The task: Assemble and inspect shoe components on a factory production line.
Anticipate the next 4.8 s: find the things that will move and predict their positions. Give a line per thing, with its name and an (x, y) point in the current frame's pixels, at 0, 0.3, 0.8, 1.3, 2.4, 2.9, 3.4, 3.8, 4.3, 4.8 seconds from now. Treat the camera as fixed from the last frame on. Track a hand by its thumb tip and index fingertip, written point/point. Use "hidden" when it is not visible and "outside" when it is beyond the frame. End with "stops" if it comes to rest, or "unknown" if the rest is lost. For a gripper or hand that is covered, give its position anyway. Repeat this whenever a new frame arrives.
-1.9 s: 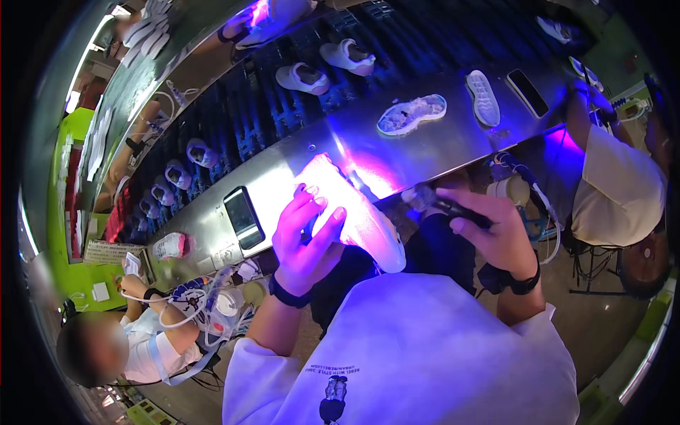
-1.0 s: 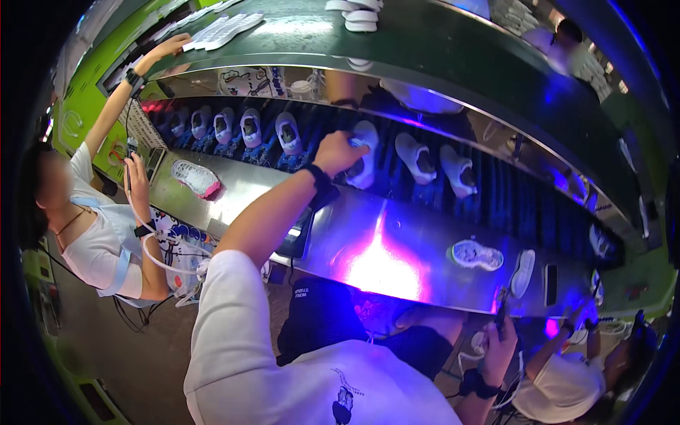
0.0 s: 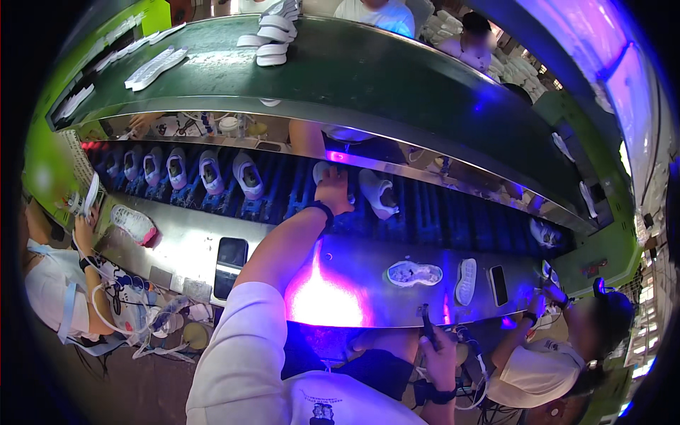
white sneaker: (378, 193) (378, 193) (378, 193) (371, 189) (380, 345) (384, 350) (382, 341) (365, 336) stops
black-handled brush: (428, 326) (434, 325) (427, 318) (438, 338) (425, 339) (415, 337) (415, 351) (408, 350) (407, 359) (413, 350)
left hand: (348, 206)/(344, 176) (335, 207)/(330, 169) (351, 207)/(357, 174) (373, 220)/(376, 200) (366, 345)/(377, 327) (363, 350)/(382, 350) (363, 343)/(382, 340) (335, 333)/(366, 327) (341, 335)/(366, 314) (350, 338)/(362, 315)
right hand: (423, 340)/(427, 325) (427, 338)/(431, 326) (421, 331)/(426, 319) (430, 349)/(437, 336) (419, 352)/(425, 331) (415, 350)/(419, 328) (414, 366)/(414, 345) (405, 364)/(402, 343) (402, 373)/(401, 354) (417, 362)/(417, 342)

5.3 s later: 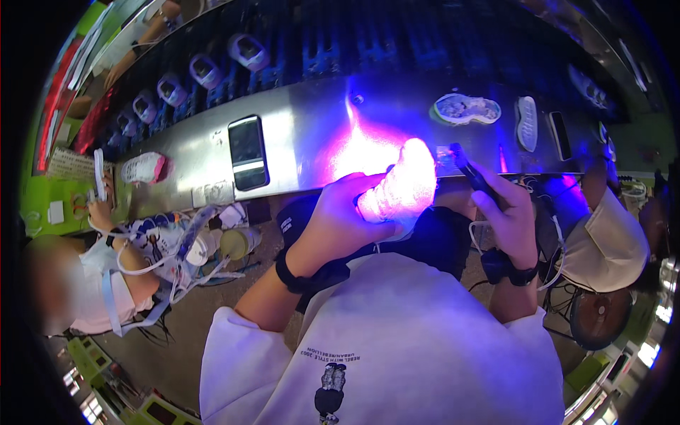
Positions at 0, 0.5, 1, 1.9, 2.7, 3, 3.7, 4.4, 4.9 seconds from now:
white sneaker: (402, 188) (414, 199) (426, 199) (409, 174) (396, 180) (395, 181) (418, 190) (444, 181) (431, 156)
black-handled brush: (475, 176) (472, 192) (476, 229) (480, 212) (463, 174) (458, 179) (464, 166) (519, 215) (498, 204)
left hand: (398, 234)/(381, 178) (416, 235)/(411, 195) (428, 210)/(420, 194) (400, 162)/(403, 173) (367, 174)/(397, 185) (375, 179)/(410, 185) (401, 171)/(416, 171) (423, 183)/(454, 163) (409, 173)/(426, 128)
right hand: (472, 201)/(469, 165) (475, 214)/(465, 181) (475, 249)/(471, 220) (483, 231)/(482, 200) (475, 191)/(464, 161) (458, 192)/(452, 164) (467, 187)/(469, 159) (515, 231)/(524, 201) (495, 220)/(497, 191)

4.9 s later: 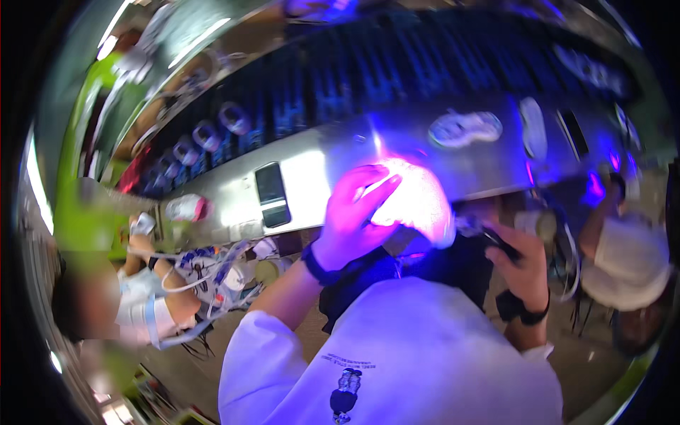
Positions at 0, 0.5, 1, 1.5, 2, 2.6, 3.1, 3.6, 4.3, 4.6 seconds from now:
white sneaker: (412, 200) (276, 95) (256, 105) stops
black-handled brush: (490, 236) (524, 197) (508, 155) (491, 143) (492, 139) (492, 144) (486, 147) (486, 147) (484, 150) (498, 141)
left hand: (395, 216)/(399, 177) (274, 83)/(268, 87) (320, 117)/(317, 117) (343, 157)/(342, 168) (345, 159)/(344, 170) (350, 163)/(347, 175) (343, 164)/(339, 178) (343, 156)/(338, 171) (338, 162)/(332, 173) (348, 156)/(345, 169)
right hand: (488, 253)/(487, 224) (517, 224)/(526, 192) (505, 176)/(508, 154) (490, 165)/(491, 146) (487, 163)/(487, 147) (487, 165)/(489, 157) (482, 167)/(484, 155) (479, 165)/(482, 154) (481, 167)/(481, 156) (494, 162)/(493, 155)

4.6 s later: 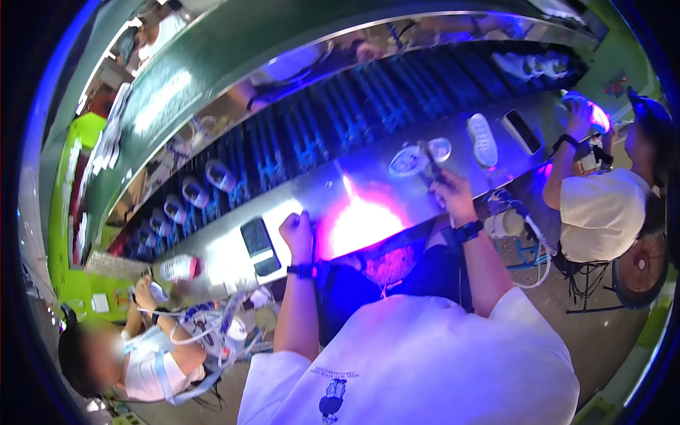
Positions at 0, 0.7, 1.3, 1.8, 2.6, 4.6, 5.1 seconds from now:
black-handled brush: (433, 164) (435, 169) (433, 167) (433, 169) (435, 167) (427, 170) (466, 185)
left hand: (305, 213)/(305, 225) (304, 214)/(305, 226) (305, 212)/(307, 226) (306, 212)/(307, 225) (307, 211)/(308, 224) (416, 178)/(404, 160) (397, 192)/(383, 162)
right hand: (435, 184)/(432, 177) (440, 180)/(433, 172) (436, 184)/(433, 170) (437, 182)/(432, 170) (440, 179)/(433, 173) (447, 195)/(434, 167) (475, 211)/(472, 186)

